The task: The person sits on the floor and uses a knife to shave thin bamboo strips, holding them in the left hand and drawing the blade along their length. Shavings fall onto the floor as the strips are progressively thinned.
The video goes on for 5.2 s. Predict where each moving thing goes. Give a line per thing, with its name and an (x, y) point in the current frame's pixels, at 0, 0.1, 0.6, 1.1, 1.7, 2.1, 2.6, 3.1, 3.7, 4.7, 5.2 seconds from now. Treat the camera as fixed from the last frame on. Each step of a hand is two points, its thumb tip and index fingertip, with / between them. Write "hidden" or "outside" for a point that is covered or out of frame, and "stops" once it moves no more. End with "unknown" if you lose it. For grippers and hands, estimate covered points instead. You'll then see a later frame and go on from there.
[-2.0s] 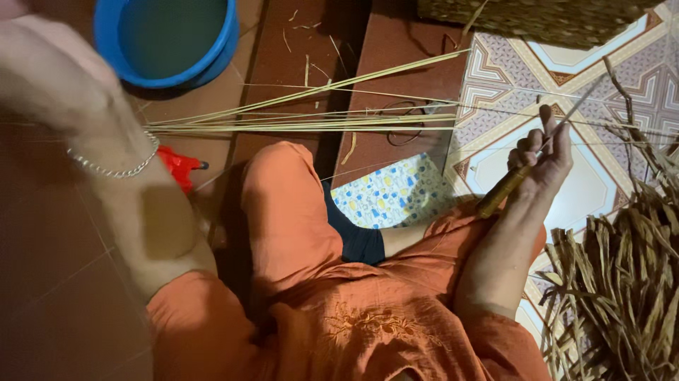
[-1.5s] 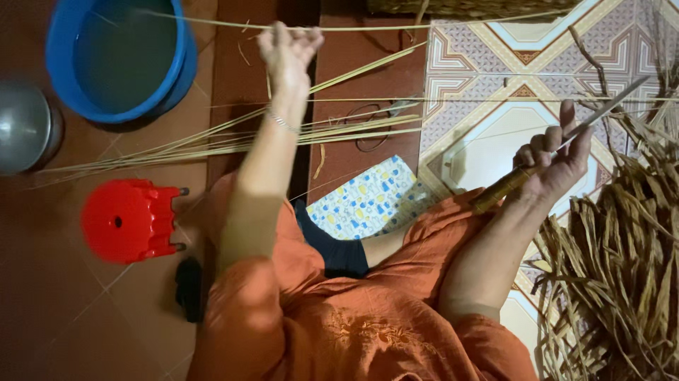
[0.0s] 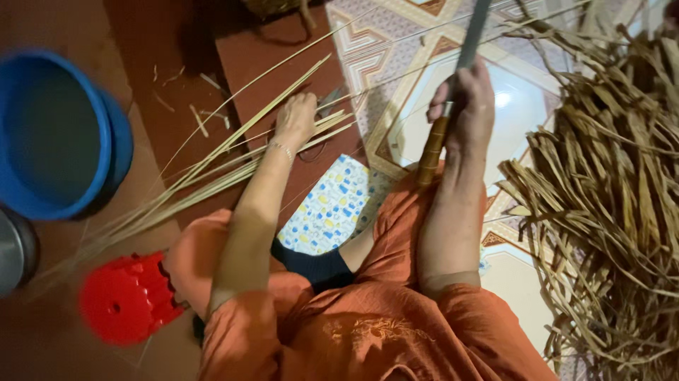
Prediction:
knife with wooden handle: (451, 95) (446, 92) (398, 116) (334, 150) (356, 134) (339, 147) (367, 127) (319, 160) (333, 144) (309, 152) (343, 130)
thin bamboo strip: (239, 161) (236, 161) (236, 126) (342, 112) (385, 90) (371, 97) (370, 99) (358, 108) (346, 109) (270, 150) (298, 126)
left hand: (308, 110)/(311, 106) (308, 105)/(309, 107) (262, 122)/(264, 122) (283, 141)/(283, 140) (254, 151)/(254, 143) (281, 146)/(281, 147) (232, 161)/(231, 160) (286, 151)/(284, 148) (215, 183)/(217, 181) (230, 179)/(230, 179) (191, 183)/(193, 181)
right hand: (464, 69)/(463, 46) (455, 70)/(450, 48) (398, 98)/(390, 88) (327, 135)/(327, 124) (348, 121)/(352, 111) (333, 133)/(335, 122) (365, 114)/(370, 105) (314, 150)/(315, 137) (329, 133)/(332, 123) (302, 144)/(306, 132) (339, 120)/(344, 108)

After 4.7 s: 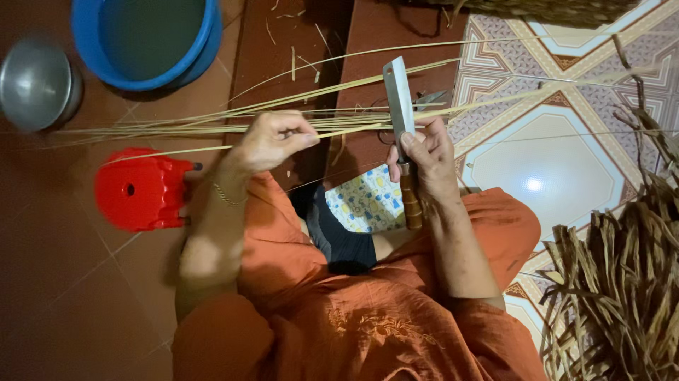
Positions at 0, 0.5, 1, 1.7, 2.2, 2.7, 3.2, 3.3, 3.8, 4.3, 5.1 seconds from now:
knife with wooden handle: (404, 144) (445, 136) (397, 153) (405, 152) (484, 136) (422, 150) (505, 131) (519, 128) (397, 155) (440, 144) (459, 139)
thin bamboo strip: (366, 128) (398, 116) (392, 127) (332, 128) (299, 118) (335, 123) (429, 114) (438, 114) (359, 131) (432, 120) (470, 117)
left hand: (314, 140)/(313, 141) (271, 130)/(272, 129) (353, 133)/(354, 133) (347, 135)/(347, 132) (313, 120)/(315, 120) (353, 122)/(354, 124) (325, 121)/(327, 121) (327, 121)/(329, 122) (361, 133)/(358, 131) (339, 130)/(339, 128) (311, 122)/(313, 119)
right hand: (403, 134)/(408, 125) (447, 126)/(454, 117) (396, 142)/(401, 135) (407, 141)/(414, 133) (494, 126)/(499, 119) (420, 144)/(426, 124) (508, 116)/(514, 100) (526, 120)/(534, 95) (397, 142)/(398, 129) (443, 132)/(445, 123) (457, 126)/(462, 120)

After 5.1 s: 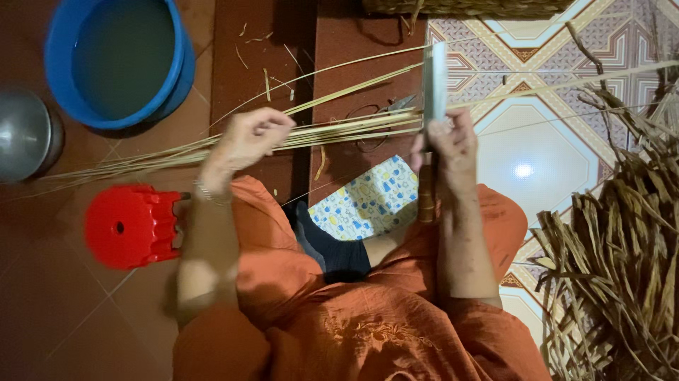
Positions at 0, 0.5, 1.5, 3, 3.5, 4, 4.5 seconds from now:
knife with wooden handle: (432, 132) (422, 137) (514, 121) (566, 144) (555, 138) (590, 154) (595, 126)
thin bamboo strip: (440, 110) (377, 122) (245, 130) (273, 23) (396, 44) stops
left hand: (288, 129)/(291, 126) (311, 135)/(314, 133) (258, 129)/(260, 128) (362, 28)/(360, 30) (447, 21)/(449, 11) (428, 105)/(430, 108) (440, 133)/(446, 131)
right hand: (428, 120)/(433, 113) (419, 127)/(422, 114) (527, 108)/(523, 102) (597, 134)/(612, 126) (585, 127)/(597, 117) (637, 145)/(630, 129) (629, 110)/(625, 98)

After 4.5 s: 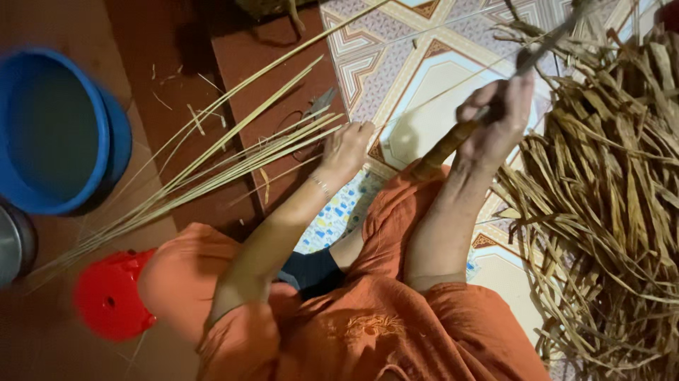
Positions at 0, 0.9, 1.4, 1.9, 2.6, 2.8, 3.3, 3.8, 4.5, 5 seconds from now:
knife with wooden handle: (493, 101) (332, 143) (315, 160) (309, 163) (342, 144) (316, 154) (324, 154) (301, 170) (353, 133) (313, 160)
thin bamboo strip: (371, 129) (219, 156) (272, 145) (298, 140) (162, 175) (228, 167) (248, 155) (295, 148) (182, 167) (173, 193)
left hand: (363, 137)/(367, 133) (243, 160)/(241, 137) (244, 162)/(246, 164) (231, 172)/(231, 164) (174, 169)/(178, 167) (233, 175)/(234, 161) (202, 170)/(208, 169) (253, 178)/(249, 160) (185, 165)/(186, 162) (222, 166)/(225, 163)
right hand: (518, 78)/(514, 64) (325, 129)/(326, 105) (308, 145)/(306, 136) (304, 150)/(300, 142) (341, 124)/(338, 123) (311, 144)/(311, 139) (320, 138)/(320, 137) (295, 158)/(294, 151) (353, 115)/(347, 99) (303, 147)/(296, 124)

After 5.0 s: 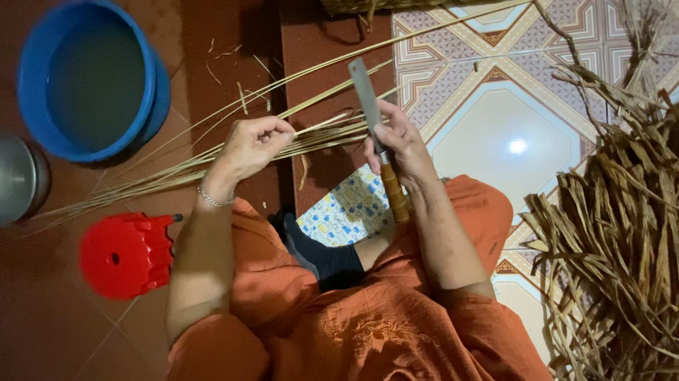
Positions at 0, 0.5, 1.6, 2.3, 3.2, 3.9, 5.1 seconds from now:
knife with wooden handle: (379, 142) (389, 136) (481, 111) (550, 114) (547, 116) (473, 112) (372, 165)
thin bamboo strip: (244, 151) (255, 138) (218, 128) (221, 107) (333, 43) (316, 52) (316, 52)
thin bamboo strip: hidden hidden hidden hidden (250, 122) (236, 135) (200, 170)
left hand: (289, 136)/(291, 134) (280, 136)/(282, 133) (168, 141)/(167, 137) (206, 110)/(207, 106) (328, 45)/(329, 45) (337, 87)/(341, 85) (341, 143)/(342, 138)
right hand: (376, 127)/(367, 107) (385, 119)/(380, 109) (492, 95)/(488, 73) (574, 99)/(574, 84) (577, 101)/(569, 89) (490, 86)/(474, 65) (389, 144)/(349, 133)

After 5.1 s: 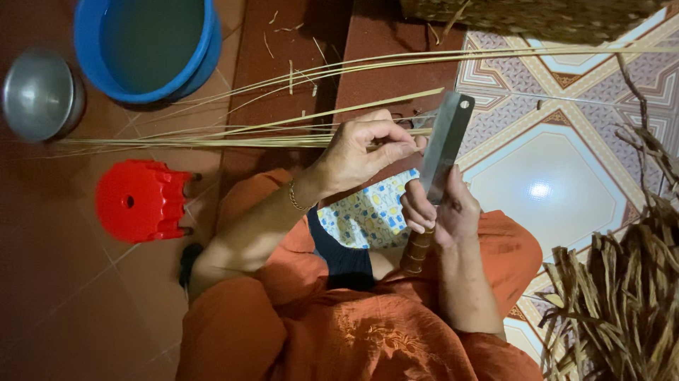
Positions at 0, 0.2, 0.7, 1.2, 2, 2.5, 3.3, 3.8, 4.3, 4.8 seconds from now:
knife with wooden handle: (437, 180) (438, 183) (444, 186) (443, 185) (438, 180) (443, 181) (452, 177) (428, 179) (441, 176) (479, 166)
thin bamboo strip: (255, 142) (255, 141) (254, 141) (256, 142) (255, 147) (261, 148) (279, 145) (279, 156) (313, 152) (356, 140)
left hand: (410, 151)/(412, 146) (412, 151)/(412, 147) (416, 153)/(413, 148) (418, 155)/(415, 154) (422, 155)/(417, 155) (414, 155)/(404, 156) (409, 152)/(397, 159) (416, 154)/(409, 158) (409, 150)/(396, 159) (387, 142)/(382, 150)
right hand: (461, 164)/(422, 143) (465, 171)/(421, 143) (472, 175)/(426, 146) (469, 178)/(425, 152) (464, 170)/(424, 157) (469, 165)/(419, 152) (480, 166)/(424, 149) (453, 165)/(406, 166) (468, 159)/(416, 158) (504, 155)/(454, 132)

